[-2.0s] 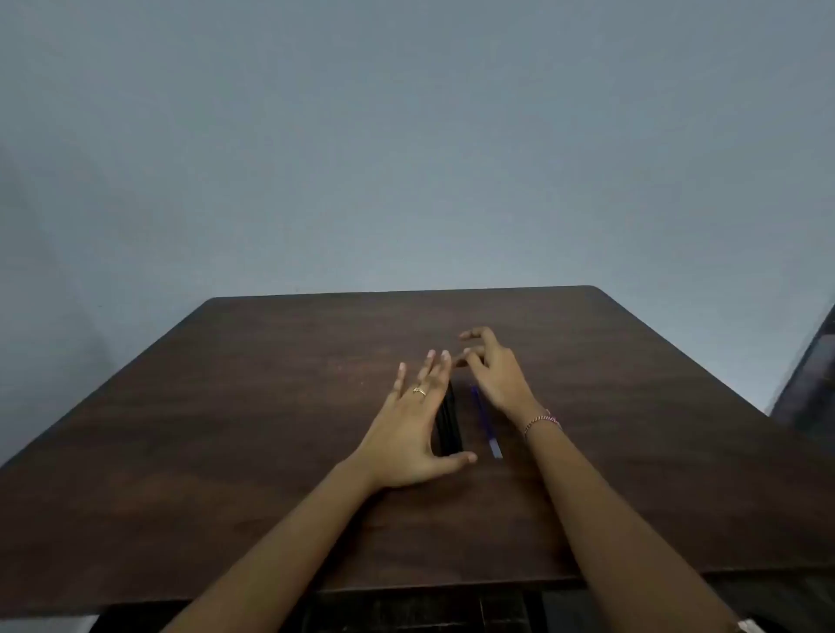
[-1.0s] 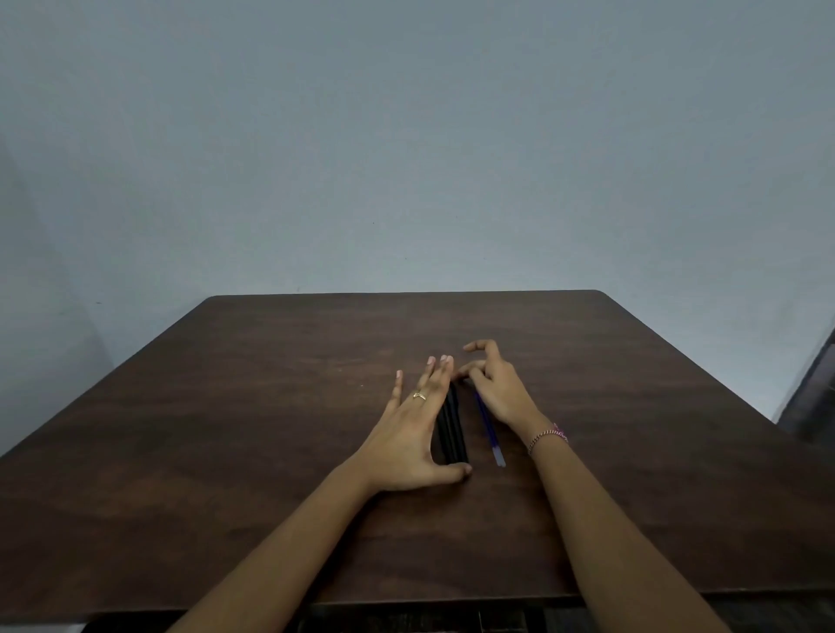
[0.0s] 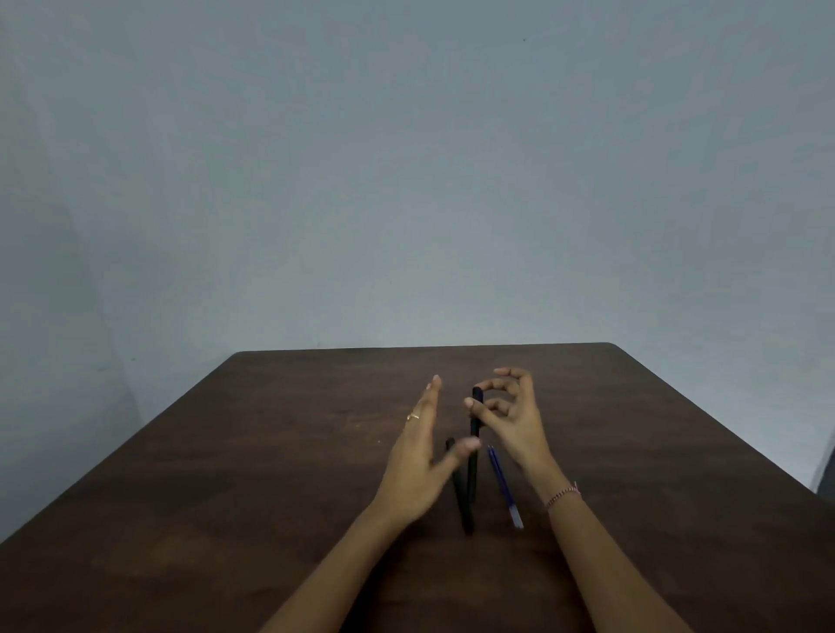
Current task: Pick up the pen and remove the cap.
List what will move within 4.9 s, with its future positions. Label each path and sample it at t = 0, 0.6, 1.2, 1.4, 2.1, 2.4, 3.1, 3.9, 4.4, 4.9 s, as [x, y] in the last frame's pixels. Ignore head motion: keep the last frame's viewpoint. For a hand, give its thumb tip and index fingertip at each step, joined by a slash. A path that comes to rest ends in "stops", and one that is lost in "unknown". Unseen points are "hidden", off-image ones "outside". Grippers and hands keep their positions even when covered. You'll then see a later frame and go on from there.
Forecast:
black pen barrel: [474, 465] [445, 452] [456, 449] [464, 452] [463, 437] [458, 439] [474, 439] [483, 434] [480, 442] [468, 444]
black pen cap: [478, 402] [469, 392] [463, 385] [453, 387] [451, 374] [443, 379] [405, 409] [423, 459] [420, 462] [418, 465]
black and blue pen tip section: hidden hidden hidden hidden hidden hidden [460, 384] [483, 376] [466, 380] [451, 383]
left hand: [482, 439]/[440, 373] [467, 420]/[458, 407] [442, 383]/[452, 389] [457, 388]/[476, 395] [452, 378]/[459, 378] [446, 381]/[452, 382] [406, 401]/[403, 408] [429, 431]/[409, 441] [472, 380]/[485, 384] [447, 373]/[466, 376]
right hand: [467, 404]/[493, 371] [465, 394]/[471, 374] [457, 391]/[447, 407] [452, 396]/[437, 404] [452, 384]/[452, 366] [445, 389]/[441, 374] [463, 398]/[448, 393] [478, 391]/[481, 388] [466, 399]/[470, 400] [458, 414]/[445, 408]

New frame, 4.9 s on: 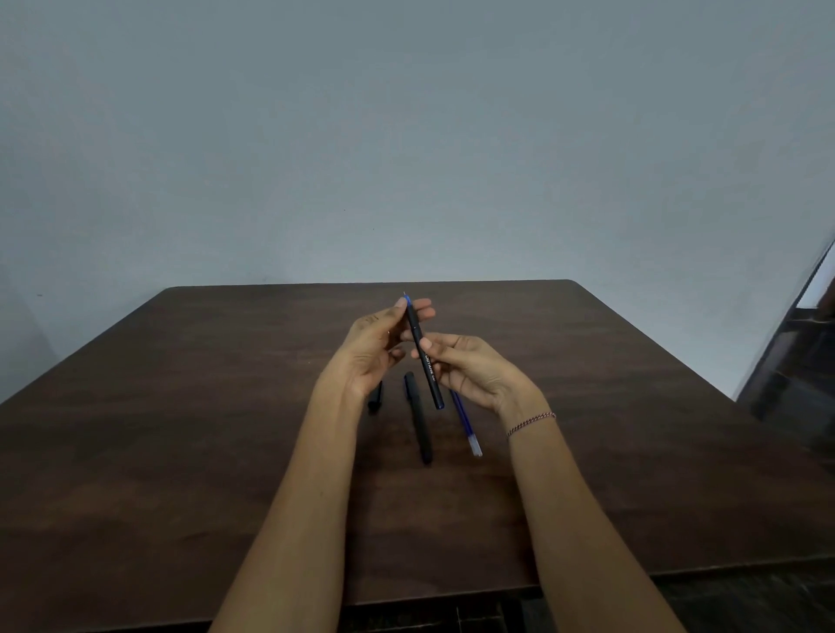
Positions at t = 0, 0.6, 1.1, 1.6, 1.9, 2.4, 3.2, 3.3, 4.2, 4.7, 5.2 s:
left hand: [407, 301]/[427, 305] [420, 302]/[407, 309] [414, 305]/[422, 305] [411, 305]/[426, 303] [419, 310]/[417, 303] [414, 303]/[423, 303] [414, 310]/[420, 299] [417, 309]/[420, 299] [418, 311]/[413, 296] [405, 303]/[423, 297] [417, 305]/[408, 295]
right hand: [419, 345]/[404, 339] [402, 351]/[402, 342] [409, 341]/[408, 334] [411, 336]/[407, 330] [408, 337]/[408, 333] [408, 340]/[409, 333] [408, 341]/[409, 333] [407, 341]/[408, 334] [408, 339]/[409, 335] [408, 339]/[409, 333] [403, 344]/[404, 336]

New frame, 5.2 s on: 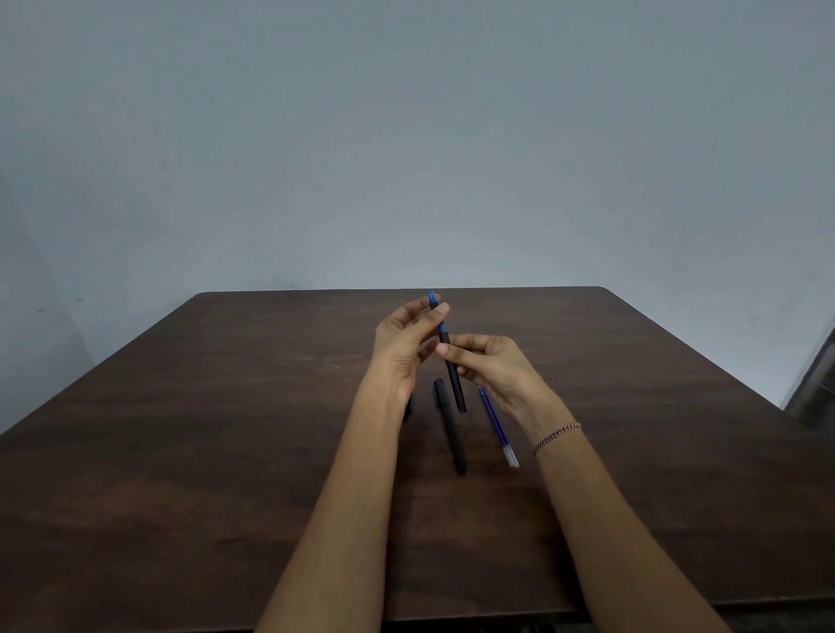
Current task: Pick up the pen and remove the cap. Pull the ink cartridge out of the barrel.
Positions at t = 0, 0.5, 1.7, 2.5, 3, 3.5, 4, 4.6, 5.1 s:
black pen barrel: [453, 375] [450, 378] [449, 377] [450, 375] [450, 372] [451, 374] [448, 383] [446, 394] [446, 389]
black and blue pen tip section: [436, 311] [421, 302] [375, 347] [386, 395] [395, 393] stops
blue ink cartridge: hidden [432, 330] [437, 340] [442, 337] [444, 334] [442, 338] [426, 326] [392, 313] [372, 335]
left hand: [448, 310]/[440, 300] [432, 302]/[422, 297] [385, 338]/[372, 329] [400, 377]/[388, 377] [419, 308]/[417, 311] [442, 327]/[437, 320] [420, 311]/[416, 303] [378, 292]/[371, 288] [358, 311]/[351, 309]
right hand: [434, 349]/[436, 341] [429, 354]/[432, 337] [429, 354]/[433, 338] [432, 351]/[436, 335] [435, 350]/[441, 338] [435, 350]/[438, 343] [430, 359]/[433, 354] [424, 372]/[426, 367] [426, 367]/[423, 362]

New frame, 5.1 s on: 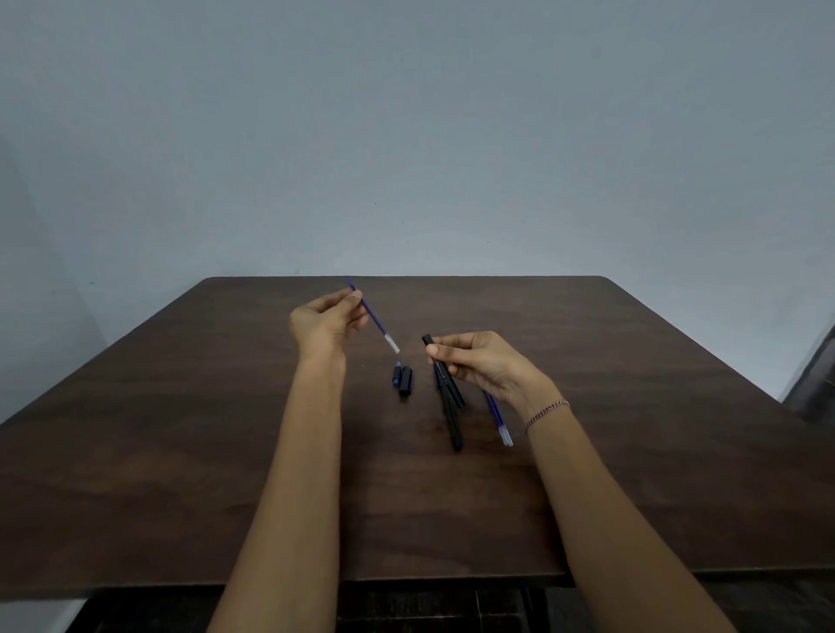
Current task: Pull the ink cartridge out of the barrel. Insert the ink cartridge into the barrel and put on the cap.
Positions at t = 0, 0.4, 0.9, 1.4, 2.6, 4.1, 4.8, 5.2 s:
black pen barrel: [445, 372] [443, 367] [445, 363] [446, 359] [461, 354] [459, 357] [463, 355] [464, 348]
blue ink cartridge: [374, 318] [317, 381] [299, 413] stops
blue ink cartridge: [496, 410] [496, 410] [496, 410] [496, 410] [496, 410] [507, 404] [511, 390] [506, 333]
left hand: [362, 296]/[355, 293] [325, 357]/[322, 356] [310, 391]/[299, 387] [313, 392]/[298, 391] [468, 357]/[457, 356] [466, 362]/[454, 358] [471, 361]/[458, 355] [469, 355]/[459, 348]
right hand: [426, 350]/[424, 346] [428, 345]/[425, 343] [431, 340]/[430, 337] [434, 335]/[433, 332] [457, 325]/[460, 329] [496, 370]/[499, 374] [500, 358]/[518, 371] [508, 303]/[509, 307]

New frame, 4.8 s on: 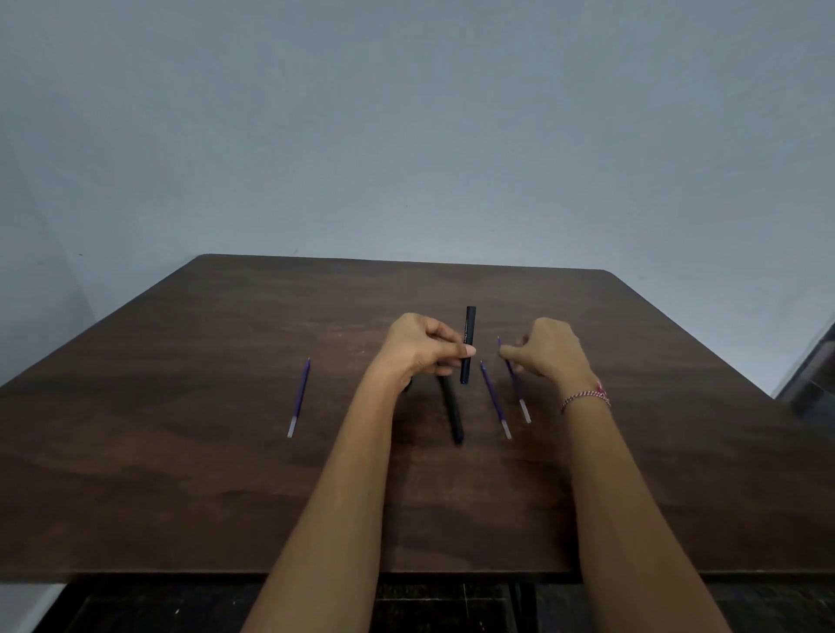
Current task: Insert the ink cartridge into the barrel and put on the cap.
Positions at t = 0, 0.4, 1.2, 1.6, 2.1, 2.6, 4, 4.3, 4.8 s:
black pen barrel: [467, 345] [468, 338] [461, 337] [458, 339] [458, 334] [454, 329] [401, 302] stops
blue ink cartridge: [515, 382] [514, 324] [527, 269] [526, 271] [485, 300] [470, 303] [410, 272] stops
left hand: [475, 352]/[462, 345] [474, 345]/[463, 337] [471, 349]/[456, 340] [462, 350]/[452, 342] [463, 345]/[452, 336] [461, 339]/[450, 330] [402, 305]/[395, 298] stops
right hand: [503, 349]/[521, 363] [515, 293]/[515, 298] [535, 256]/[546, 246] [533, 259]/[544, 247] [495, 279]/[526, 238] [480, 281]/[487, 259] [387, 376]/[393, 342] [387, 374]/[395, 344] [382, 372]/[386, 350]

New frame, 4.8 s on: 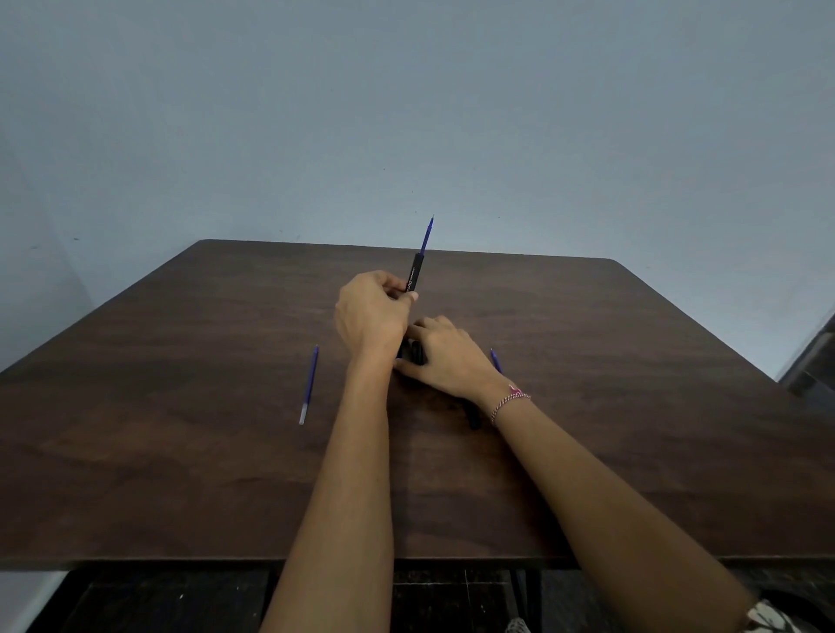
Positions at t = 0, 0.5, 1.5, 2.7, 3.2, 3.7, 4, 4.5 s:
black pen barrel: [410, 287] [407, 284] [404, 279] [448, 328] [447, 329] [449, 325] stops
black and blue pen tip section: [404, 348] [405, 348] [439, 302] [520, 259] [516, 260] [525, 260] [523, 260] [511, 264]
blue ink cartridge: [420, 255] [418, 251] [410, 243] [473, 301] stops
left hand: [413, 286]/[404, 282] [410, 284]/[401, 279] [405, 278]/[394, 275] [454, 335]/[444, 327] [452, 335]/[445, 326] [452, 333]/[448, 322] stops
right hand: [392, 359]/[396, 337] [391, 354]/[391, 343] [439, 306]/[441, 289] [517, 259]/[520, 247] [513, 257]/[518, 248] [524, 256]/[526, 246] [523, 257]/[524, 246] [508, 261]/[512, 248]

